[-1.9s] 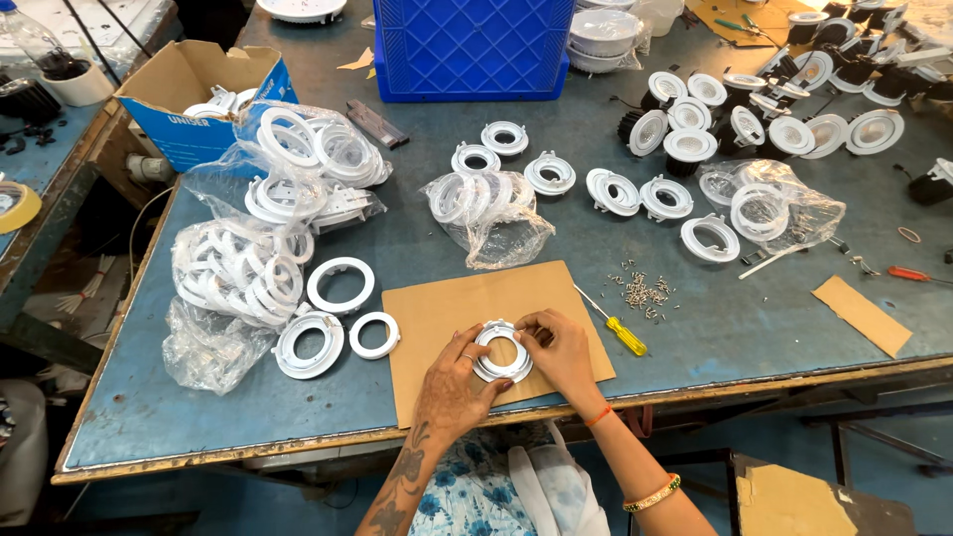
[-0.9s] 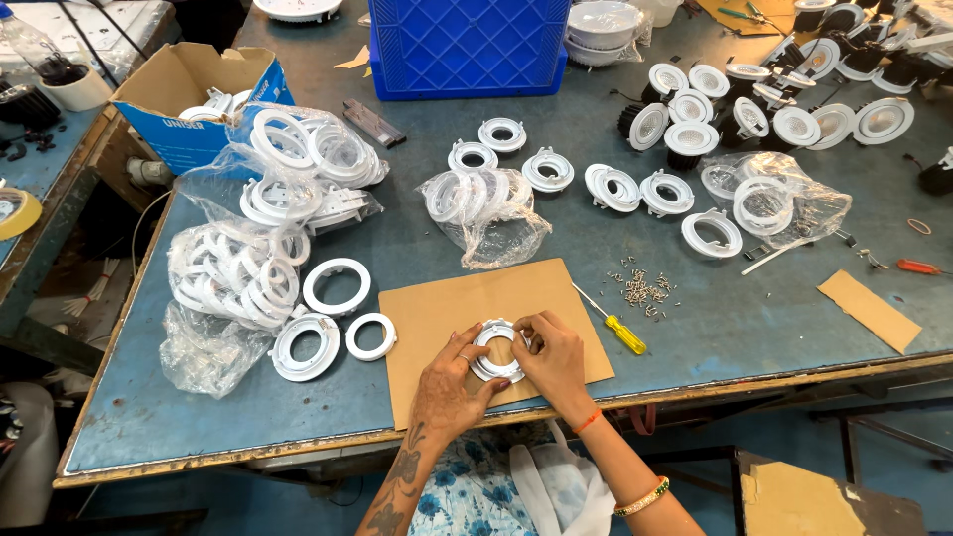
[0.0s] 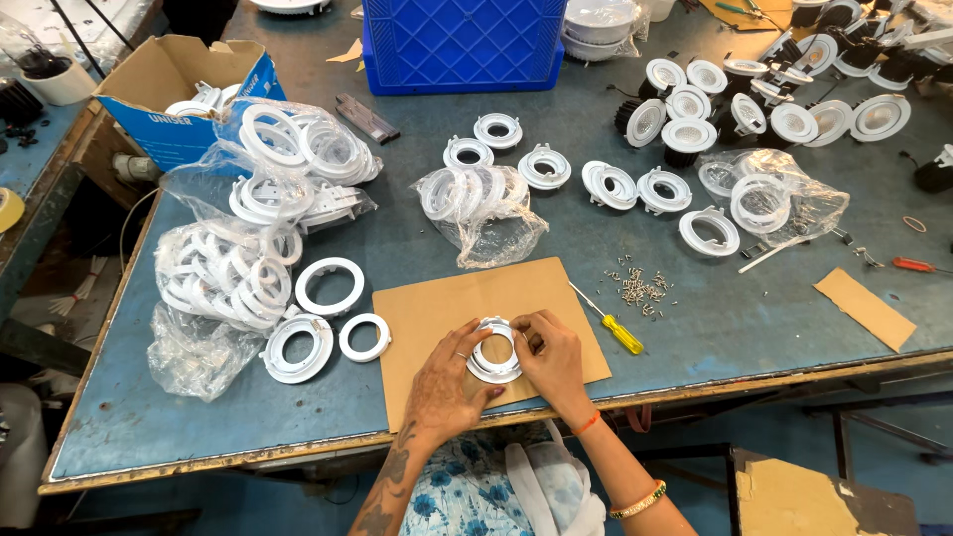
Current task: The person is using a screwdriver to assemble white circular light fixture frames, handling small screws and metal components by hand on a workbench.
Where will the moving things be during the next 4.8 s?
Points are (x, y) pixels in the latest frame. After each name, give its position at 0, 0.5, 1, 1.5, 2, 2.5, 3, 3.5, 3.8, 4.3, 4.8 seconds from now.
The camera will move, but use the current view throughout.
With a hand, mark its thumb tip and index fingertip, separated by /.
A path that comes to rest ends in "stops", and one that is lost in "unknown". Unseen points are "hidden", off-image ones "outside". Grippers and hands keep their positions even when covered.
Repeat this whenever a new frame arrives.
white circular light fixture frame: (496, 350) (495, 349) (498, 348) (499, 346) (498, 349) (501, 346) (496, 335) (488, 335) (488, 336) (485, 329) (482, 301)
left hand: (500, 391)/(487, 330) (503, 388)/(483, 327) (501, 385)/(483, 330) (500, 383)/(480, 331) (503, 387)/(479, 333) (505, 380)/(477, 326) (506, 373)/(484, 323) (505, 373)/(503, 349) (504, 373)/(502, 355) (493, 350)/(494, 345) (478, 306)/(477, 301)
right hand: (513, 334)/(515, 328) (516, 365)/(506, 361) (513, 369)/(506, 363) (509, 370)/(502, 362) (507, 370)/(504, 362) (567, 314)/(562, 303) (612, 336)/(618, 318) (609, 335)/(618, 315) (545, 363)/(533, 343) (517, 351)/(513, 343) (502, 308)/(501, 303)

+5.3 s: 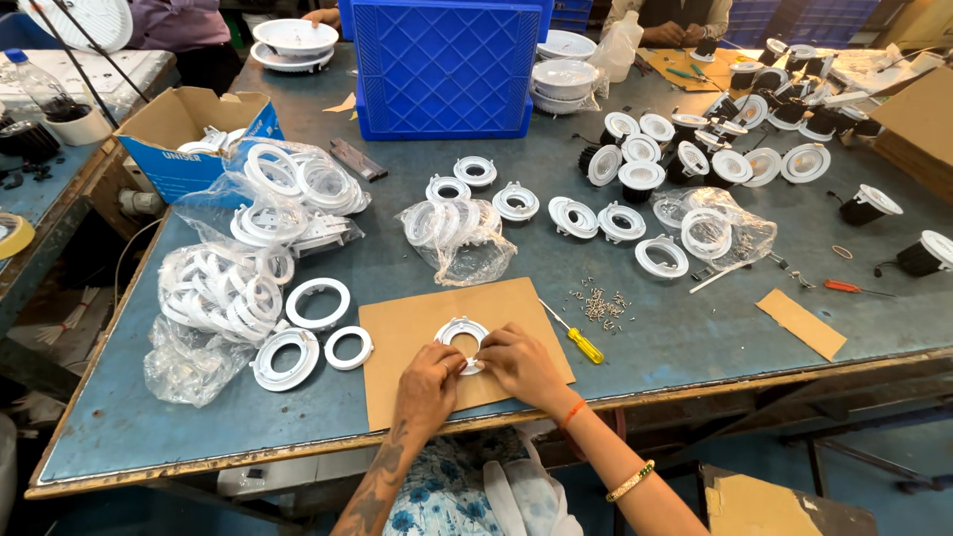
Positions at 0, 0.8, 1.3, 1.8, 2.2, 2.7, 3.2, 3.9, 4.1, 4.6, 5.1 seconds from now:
yellow-handled screwdriver: (573, 333) (573, 333) (573, 333) (573, 333) (574, 336) (681, 323) (670, 322) (664, 322) (667, 319) (527, 450) (473, 474)
small metal screw: hidden hidden hidden hidden hidden hidden hidden (594, 346) (534, 384) (443, 428) (421, 438)
left hand: (460, 366)/(462, 360) (466, 372)/(466, 365) (466, 372)/(465, 364) (467, 375)/(466, 365) (472, 379)/(461, 340) (519, 324)/(521, 316) (598, 336)/(601, 333) (595, 344)/(592, 344) (530, 386)/(529, 382) (422, 423)/(438, 443) (403, 423)/(418, 442)
right hand: (482, 366)/(480, 360) (483, 370)/(475, 363) (482, 370)/(475, 361) (529, 336)/(526, 327) (572, 336)/(574, 326) (684, 325)/(679, 318) (675, 318)/(661, 313) (668, 320)/(654, 315) (672, 320)/(659, 313) (525, 457)/(524, 437) (478, 485)/(470, 467)

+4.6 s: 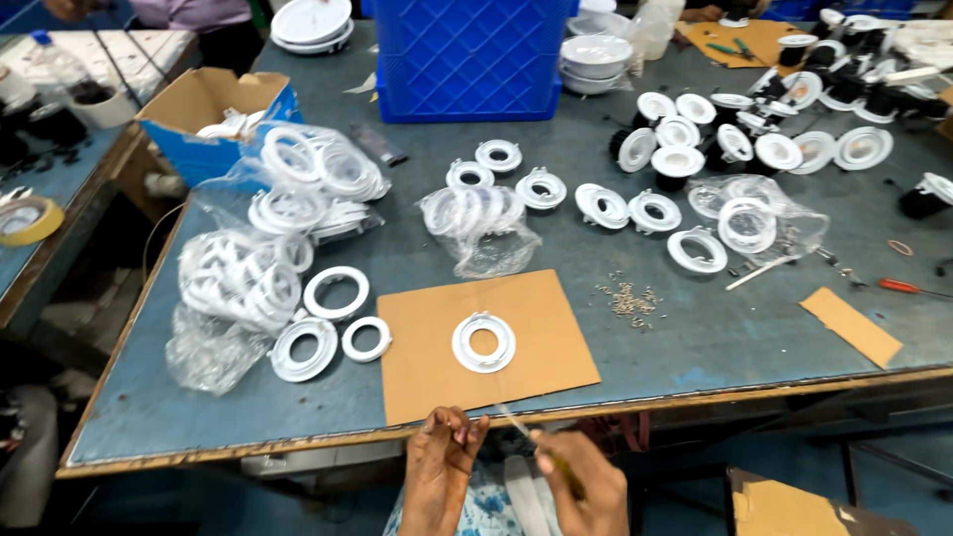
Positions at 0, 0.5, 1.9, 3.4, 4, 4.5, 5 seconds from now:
yellow-handled screwdriver: (545, 450) (488, 472) (512, 486) (527, 398) (527, 398) (528, 400) (523, 394)
small metal screw: (459, 423) (437, 433) (452, 446) (496, 358) stops
left hand: (438, 417)/(454, 437) (419, 416)/(434, 436) (453, 434)/(443, 440) (491, 361)/(495, 343) stops
right hand: (543, 456)/(542, 436) (494, 483)/(487, 465) (515, 489)/(496, 470) (530, 417)/(524, 389) (530, 417)/(523, 389) (527, 405)/(528, 387) (530, 398)/(525, 388)

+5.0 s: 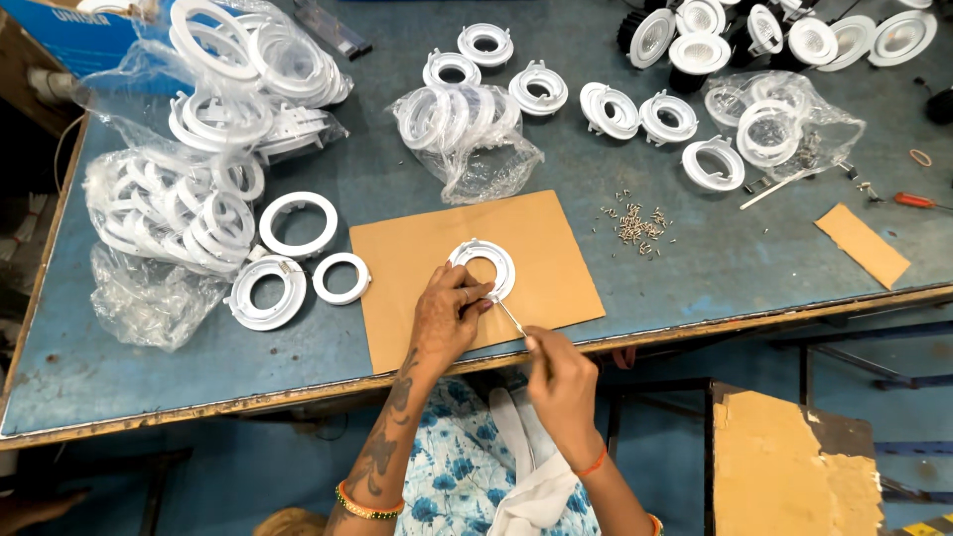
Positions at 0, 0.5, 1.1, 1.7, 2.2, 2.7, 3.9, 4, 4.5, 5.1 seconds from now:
white circular light fixture frame: (481, 271) (477, 276) (479, 273) (478, 273) (478, 272) (479, 276) (485, 288) stops
yellow-handled screwdriver: (529, 338) (528, 340) (527, 336) (537, 347) (536, 352) (535, 346) (524, 365) stops
small metal screw: (496, 299) (494, 304) (496, 302) (494, 302) (497, 303) (497, 305) (501, 321) stops
left hand: (488, 302)/(495, 285) (486, 305)/(492, 288) (487, 304)/(494, 287) (486, 306)/(493, 290) (485, 304)/(496, 287) (485, 307)/(495, 290) (490, 321)/(500, 305) stops
right hand: (535, 342)/(530, 332) (538, 354)/(527, 331) (533, 347)/(526, 331) (535, 355)/(538, 336) (528, 352)/(534, 341) (532, 348)/(538, 337) (526, 379)/(525, 358) (536, 373)/(533, 355) (529, 372)/(538, 358) (526, 365)/(529, 364)

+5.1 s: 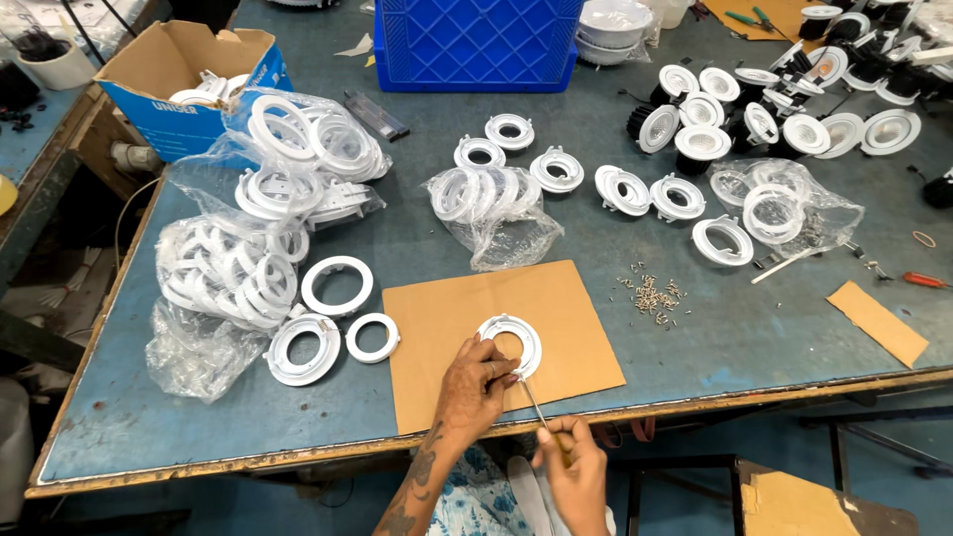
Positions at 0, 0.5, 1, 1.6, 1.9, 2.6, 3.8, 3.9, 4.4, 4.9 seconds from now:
right hand: (546, 428)/(549, 427) (552, 436)/(558, 418) (565, 427)/(570, 409) (564, 423)/(567, 416) (558, 432)/(563, 420) (547, 437)/(559, 424) (551, 430)/(565, 420) (557, 426)/(565, 422) (543, 437)/(545, 413) (541, 435)/(545, 410)

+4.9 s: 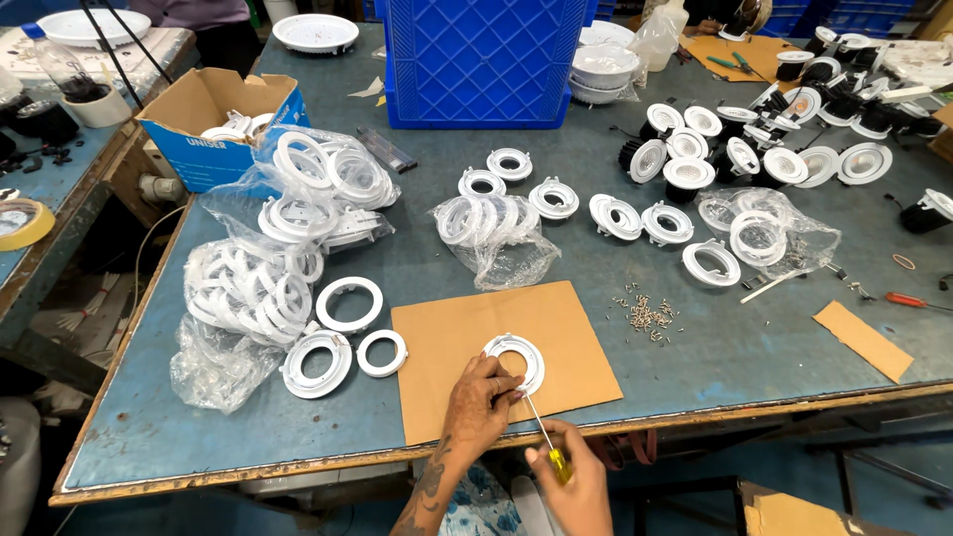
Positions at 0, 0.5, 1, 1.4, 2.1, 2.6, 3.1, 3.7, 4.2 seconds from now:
white circular light fixture frame: (512, 365) (509, 360) (515, 362) (510, 357) (502, 344) stops
yellow-handled screwdriver: (552, 451) (629, 421) (688, 365) (679, 369) (694, 349) (703, 349) stops
left hand: (517, 392)/(524, 377) (505, 382)/(498, 336) (516, 383)/(492, 311) (503, 379)/(502, 307) (523, 347)/(537, 311) (630, 314)/(635, 310) (631, 312)/(633, 308) (627, 312)/(630, 309) (624, 318)/(625, 326)
right hand: (543, 444)/(547, 421) (627, 430)/(630, 409) (677, 360)/(683, 351) (670, 362)/(673, 358) (685, 342)/(688, 346) (695, 342)/(699, 345) (696, 342)/(699, 343) (696, 341)/(700, 344) (701, 352)/(707, 341)

